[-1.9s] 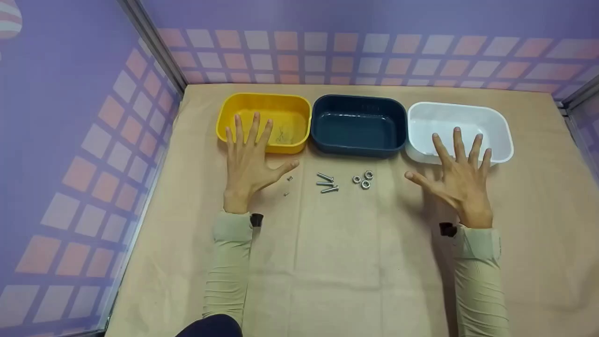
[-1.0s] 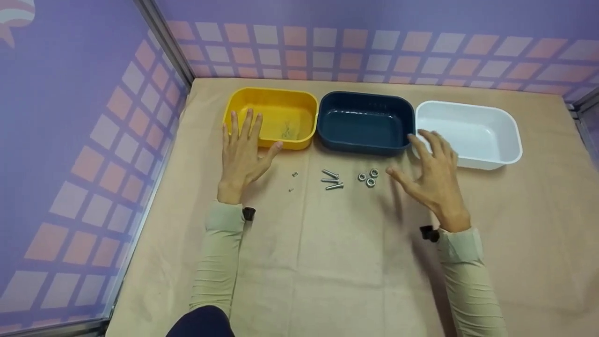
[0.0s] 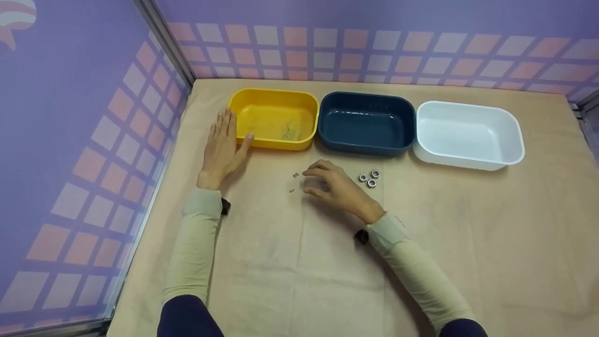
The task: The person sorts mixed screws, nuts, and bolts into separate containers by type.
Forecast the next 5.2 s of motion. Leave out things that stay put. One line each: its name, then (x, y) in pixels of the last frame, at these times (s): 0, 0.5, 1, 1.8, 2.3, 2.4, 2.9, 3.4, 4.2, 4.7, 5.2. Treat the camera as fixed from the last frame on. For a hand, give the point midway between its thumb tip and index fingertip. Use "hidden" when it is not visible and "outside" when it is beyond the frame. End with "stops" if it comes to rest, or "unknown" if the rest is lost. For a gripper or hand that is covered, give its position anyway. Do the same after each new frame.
tiny metal screw: (292, 190) (291, 190) (290, 190) (288, 191) (287, 168) (287, 160) (283, 137) (276, 119) (281, 105) (283, 116) (284, 128)
right hand: (301, 179) (288, 188) (287, 187) (285, 185) (284, 163) (284, 155) (280, 134) (274, 115) (278, 101) (278, 101) (280, 109)

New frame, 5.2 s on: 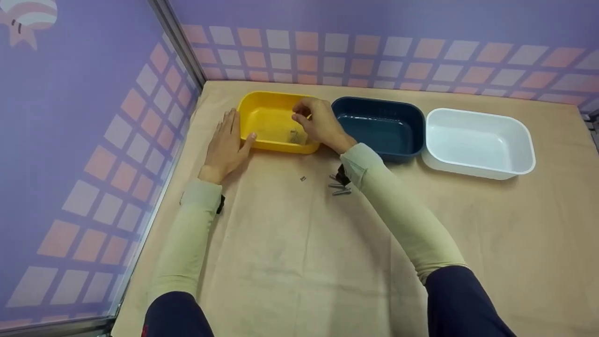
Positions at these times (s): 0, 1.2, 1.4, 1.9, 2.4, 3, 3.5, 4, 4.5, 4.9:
tiny metal screw: (302, 178) (302, 178) (302, 178) (303, 178) (303, 179) (302, 178) (302, 178) (301, 166) (299, 158) (296, 147)
right hand: (290, 112) (297, 144) (298, 152) (301, 168) (301, 175) (300, 177) (300, 176) (299, 165) (296, 156) (293, 146)

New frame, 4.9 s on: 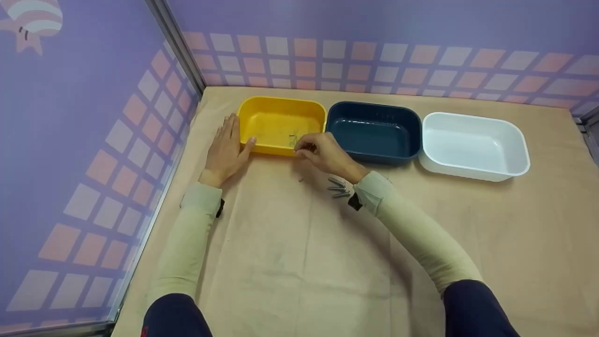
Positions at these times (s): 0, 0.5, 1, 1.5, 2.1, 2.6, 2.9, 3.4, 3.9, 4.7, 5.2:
tiny metal screw: (296, 151) (290, 138) (292, 124) (296, 116) hidden hidden hidden hidden (308, 138) stops
right hand: (293, 149) (286, 135) (287, 121) (293, 112) (293, 115) (293, 121) (292, 129) (295, 148) (296, 161) (296, 177) (296, 179)

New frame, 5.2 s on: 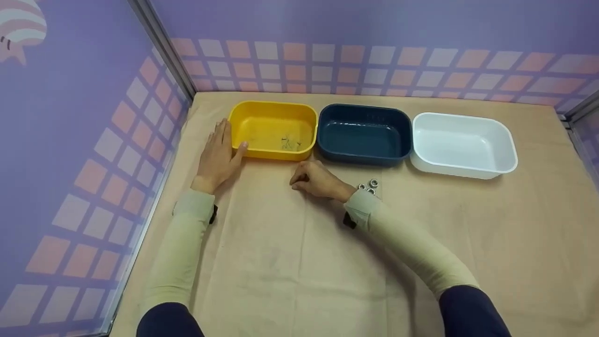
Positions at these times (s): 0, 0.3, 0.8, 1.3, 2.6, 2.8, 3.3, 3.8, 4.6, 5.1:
tiny metal screw: (292, 185) (292, 185) (289, 183) (286, 171) (282, 138) (284, 130) (289, 122) (295, 131) (303, 148) (303, 148)
right hand: (289, 183) (289, 183) (286, 181) (285, 169) (279, 134) (281, 128) (286, 119) (285, 117) (291, 121) (305, 127)

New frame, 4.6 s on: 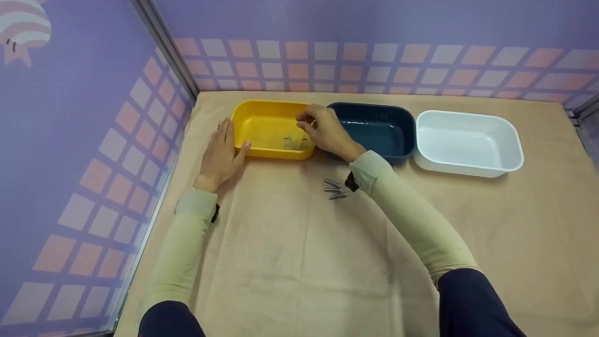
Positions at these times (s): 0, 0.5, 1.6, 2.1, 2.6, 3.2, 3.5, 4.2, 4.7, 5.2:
long silver bolt: (338, 197) (338, 197) (338, 197) (338, 197) (338, 197) (339, 199) (339, 199) (338, 200) (339, 188) (340, 175)
left hand: (237, 129) (237, 129) (283, 128) (307, 128) (323, 129) (328, 128) stops
right hand: (294, 120) (307, 126) (335, 165) (337, 176) (336, 189) (338, 195) (337, 196) (337, 195) (340, 183) (340, 173)

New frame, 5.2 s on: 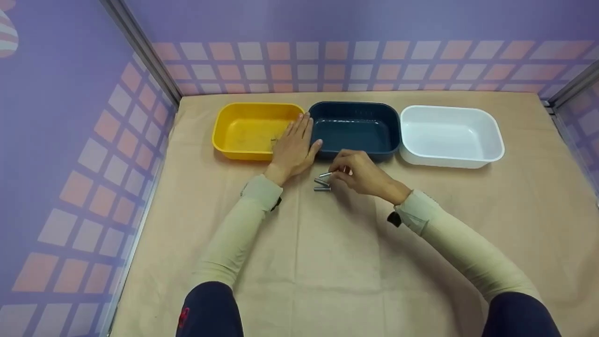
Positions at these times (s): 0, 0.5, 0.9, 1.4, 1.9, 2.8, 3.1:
long silver bolt: (328, 174) (330, 155) (329, 141) (331, 128) (335, 113) (344, 127) (344, 127)
right hand: (327, 171) (330, 153) (330, 139) (330, 125) (334, 111) stops

